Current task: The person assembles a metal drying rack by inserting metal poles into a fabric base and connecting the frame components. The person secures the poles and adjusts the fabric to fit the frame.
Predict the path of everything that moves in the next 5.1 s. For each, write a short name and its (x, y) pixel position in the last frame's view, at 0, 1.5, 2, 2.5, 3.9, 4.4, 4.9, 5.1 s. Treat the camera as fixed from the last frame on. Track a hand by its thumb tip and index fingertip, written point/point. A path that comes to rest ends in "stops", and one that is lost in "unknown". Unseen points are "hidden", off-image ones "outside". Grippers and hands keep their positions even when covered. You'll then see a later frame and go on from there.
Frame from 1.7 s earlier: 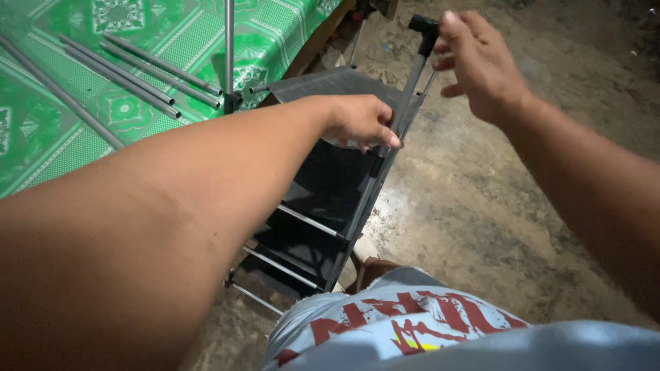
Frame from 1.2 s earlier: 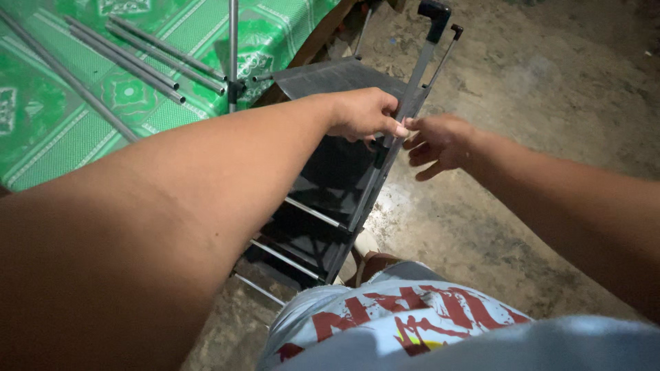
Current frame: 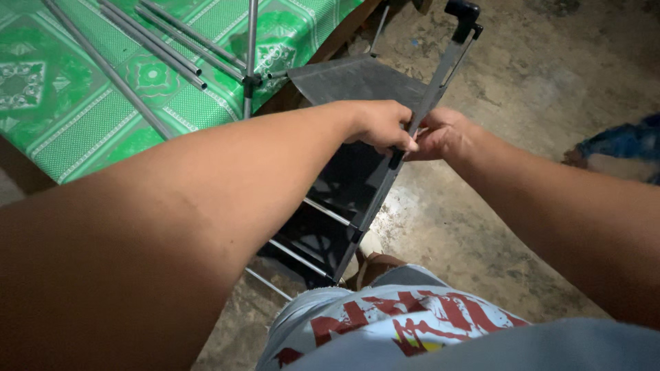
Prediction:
metal tiered rack frame: (330, 196) (328, 207) (331, 202) (353, 201) (390, 211) (399, 208) (394, 210) (394, 213)
gray fabric shelf with two poles: (356, 82) (354, 94) (363, 95) (353, 105) (356, 112) (374, 104) (386, 116) (385, 117)
left hand: (415, 150)/(410, 143) (407, 172)/(394, 162) (395, 177)/(389, 169) (377, 202)/(380, 194) (367, 208)/(365, 199) (372, 206)/(370, 190) (346, 217)/(344, 205) (345, 218)/(336, 194)
right hand: (407, 111)/(392, 116) (400, 124)/(387, 134) (400, 130)/(391, 140) (394, 132)/(396, 137) (391, 130)/(392, 134) (402, 123)/(404, 126) (407, 134)/(407, 136) (404, 137)/(401, 139)

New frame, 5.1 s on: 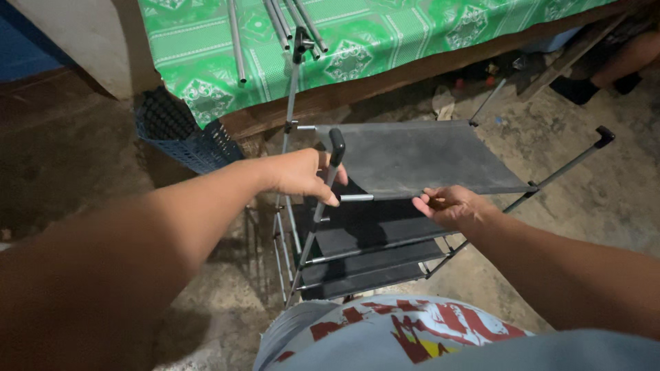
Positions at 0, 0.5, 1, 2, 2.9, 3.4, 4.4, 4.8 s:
metal tiered rack frame: (373, 227) (368, 235) (356, 232) (365, 243) (365, 243) (365, 243) (370, 244) (373, 238)
gray fabric shelf with two poles: (421, 160) (413, 159) (406, 157) (378, 161) (368, 166) (358, 170) (363, 175) (364, 167)
left hand: (331, 205)/(338, 185) (323, 200)/(345, 157) (308, 190)/(308, 183) (349, 203)/(371, 187) (357, 213)/(381, 196) (339, 212)/(363, 194) (346, 212)/(373, 198) (345, 210)/(372, 193)
right hand: (432, 191)/(428, 192) (424, 187)/(420, 186) (419, 188)/(415, 186) (406, 187)/(405, 189) (418, 198)/(416, 202) (426, 197)/(423, 198) (499, 183)/(508, 181) (522, 171)/(526, 173)

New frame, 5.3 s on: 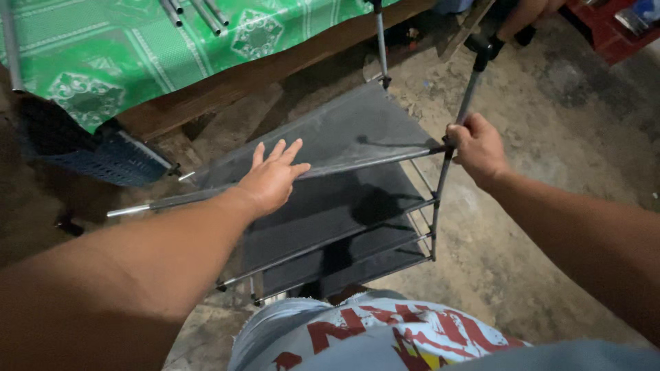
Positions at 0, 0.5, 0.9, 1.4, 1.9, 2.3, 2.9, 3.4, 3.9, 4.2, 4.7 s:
metal tiered rack frame: (335, 216) (373, 208) (371, 217) (337, 223) (310, 221) (297, 225) (315, 208) (333, 215) (349, 216) (362, 215) (323, 207)
gray fabric shelf with two poles: (309, 139) (325, 144) (309, 150) (277, 150) (261, 146) (258, 142) (252, 140) (252, 140) (250, 144) stops
left hand: (283, 187)/(306, 169) (317, 193)/(327, 178) (313, 200)/(322, 186) (289, 200)/(298, 185) (257, 199)/(290, 171) (254, 196)/(279, 168) (254, 185)/(251, 167) (258, 179)/(229, 160) (240, 158)/(257, 162) (288, 143)/(295, 158) (317, 155)/(316, 156)
right hand: (453, 128)/(453, 129) (461, 129)/(459, 131) (446, 122)/(441, 122) (423, 118)/(418, 117) (413, 134)/(406, 133) (409, 148)/(404, 147) (385, 142)/(381, 142) (375, 139)/(372, 140) (375, 139)/(372, 139) (372, 142)/(368, 141) (372, 160)/(362, 152)

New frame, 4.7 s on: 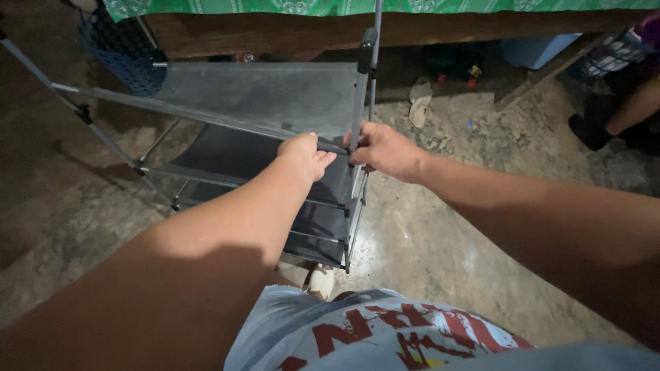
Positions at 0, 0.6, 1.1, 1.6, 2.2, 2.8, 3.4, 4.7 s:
metal tiered rack frame: (258, 165) (235, 167) (274, 185) (285, 191) (257, 174) (248, 161) (228, 154) (192, 163)
gray fabric shelf with two poles: (253, 98) (238, 100) (227, 96) (232, 105) (243, 112) (227, 106) (198, 105) (171, 101)
left hand: (314, 135)/(316, 137) (296, 140)/(302, 142) (267, 111)/(276, 114) (287, 127)/(291, 120) (310, 132)/(312, 133) (301, 126)/(304, 125) (294, 116)/(298, 119) (266, 96)/(279, 105)
right hand: (352, 155)/(347, 144) (326, 154)/(327, 152) (328, 159)/(329, 157) (355, 165)/(350, 163) (375, 198)/(370, 192) (364, 191)/(361, 189) (354, 184)/(352, 183) (282, 131)/(289, 129)

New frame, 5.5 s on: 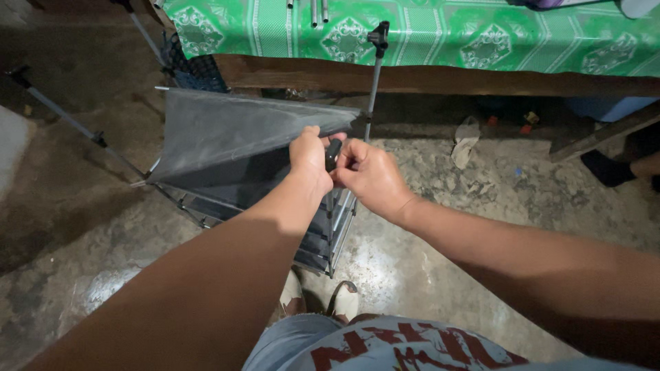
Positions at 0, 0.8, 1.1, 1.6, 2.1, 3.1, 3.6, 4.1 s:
metal tiered rack frame: (263, 185) (258, 193) (258, 199) (253, 207) (250, 214) (286, 211) (303, 212) (323, 222)
gray fabric shelf with two poles: (242, 129) (240, 132) (243, 137) (244, 145) (242, 151) (243, 117) (262, 124) (282, 137)
left hand: (315, 127)/(338, 136) (307, 134)/(321, 138) (312, 146)/(322, 151) (307, 165)/(320, 173) (296, 172)/(308, 181) (292, 148)/(297, 150) (308, 139)/(314, 140) (320, 154)/(322, 154)
right hand: (338, 171)/(344, 170) (361, 136)/(360, 131) (381, 110)/(380, 104) (381, 96)/(384, 82) (364, 91)/(373, 78) (382, 101)/(385, 101) (376, 105)/(381, 104) (396, 116)/(396, 112)

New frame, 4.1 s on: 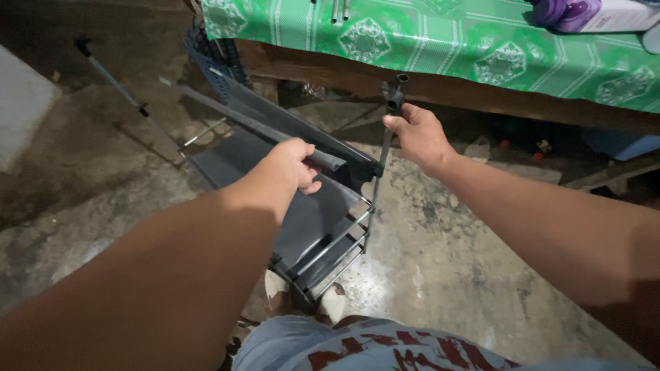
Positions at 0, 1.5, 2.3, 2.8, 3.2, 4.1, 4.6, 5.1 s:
metal tiered rack frame: (304, 211) (310, 171) (339, 206) (351, 200) (355, 201) (339, 196) stops
gray fabric shelf with two poles: (278, 126) (310, 112) (310, 102) (312, 97) (311, 99) (263, 81) (257, 97) (268, 93)
left hand: (313, 148)/(315, 149) (362, 144)/(363, 144) (361, 126)/(361, 129) (352, 113)/(353, 115) (347, 112)/(349, 114) (322, 106)/(325, 110) (317, 109)/(321, 114) (323, 106)/(328, 111)
right hand: (387, 118)/(388, 115) (391, 126)/(390, 126) (380, 144)/(383, 143) (374, 136)/(377, 136) (368, 135)/(372, 137) (387, 145)/(389, 143) (409, 139)/(408, 136) (423, 122)/(425, 121)

